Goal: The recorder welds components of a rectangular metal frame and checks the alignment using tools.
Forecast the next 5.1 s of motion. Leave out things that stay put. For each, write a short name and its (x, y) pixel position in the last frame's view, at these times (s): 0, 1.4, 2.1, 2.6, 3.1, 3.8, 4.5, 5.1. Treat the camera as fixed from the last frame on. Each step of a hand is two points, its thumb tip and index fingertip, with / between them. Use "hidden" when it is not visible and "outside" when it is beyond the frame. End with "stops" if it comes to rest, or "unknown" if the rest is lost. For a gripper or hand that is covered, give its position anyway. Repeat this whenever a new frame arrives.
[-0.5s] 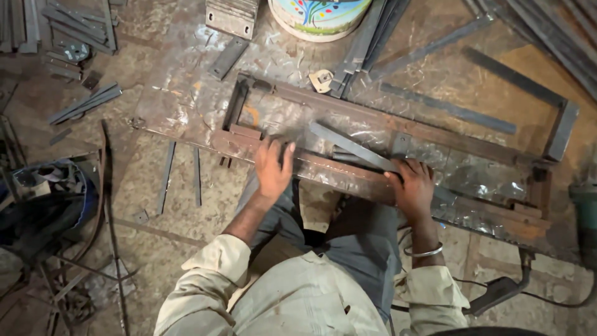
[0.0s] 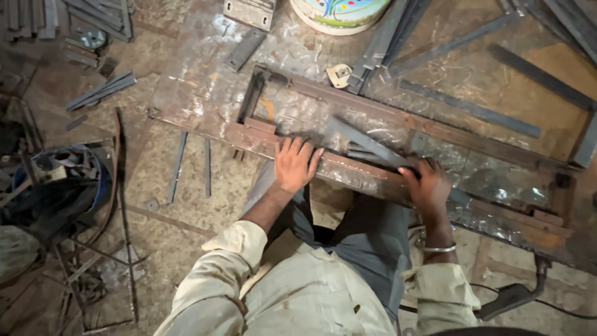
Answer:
long flat grey steel bar: (398, 161) (437, 154) stops
short shiny round metal rod: (366, 149) (390, 143) (326, 159) (346, 167) (342, 166) (345, 170) (353, 189) (361, 188)
left hand: (322, 151)/(313, 144) (323, 149)/(316, 142) (326, 149)/(325, 158) (347, 174)/(350, 176) (343, 170)/(342, 177) (346, 183)/(343, 187) (346, 199)/(352, 182) (338, 206)/(338, 201)
right hand: (403, 169)/(414, 160) (391, 155)/(400, 150) (338, 190)/(335, 194) (351, 199)/(341, 196) (350, 201)/(344, 200) (346, 207)/(342, 208) (359, 196)/(351, 196) (371, 190)/(363, 190)

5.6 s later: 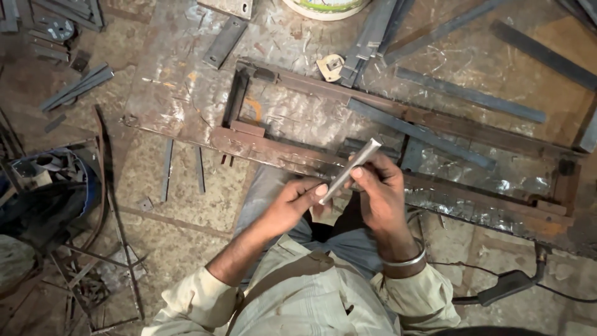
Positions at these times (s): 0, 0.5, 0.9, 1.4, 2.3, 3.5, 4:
left hand: (324, 189)/(333, 199) (322, 192)/(342, 206) (334, 195)/(344, 202) (337, 196)/(348, 202) (339, 199)/(341, 194) (338, 195)/(339, 200) (339, 196)/(342, 198)
right hand: (356, 171)/(353, 159) (360, 174)/(354, 162) (359, 172)/(355, 162) (361, 170)/(359, 162) (364, 170)/(359, 155) (371, 167)/(362, 160) (371, 168)/(363, 160)

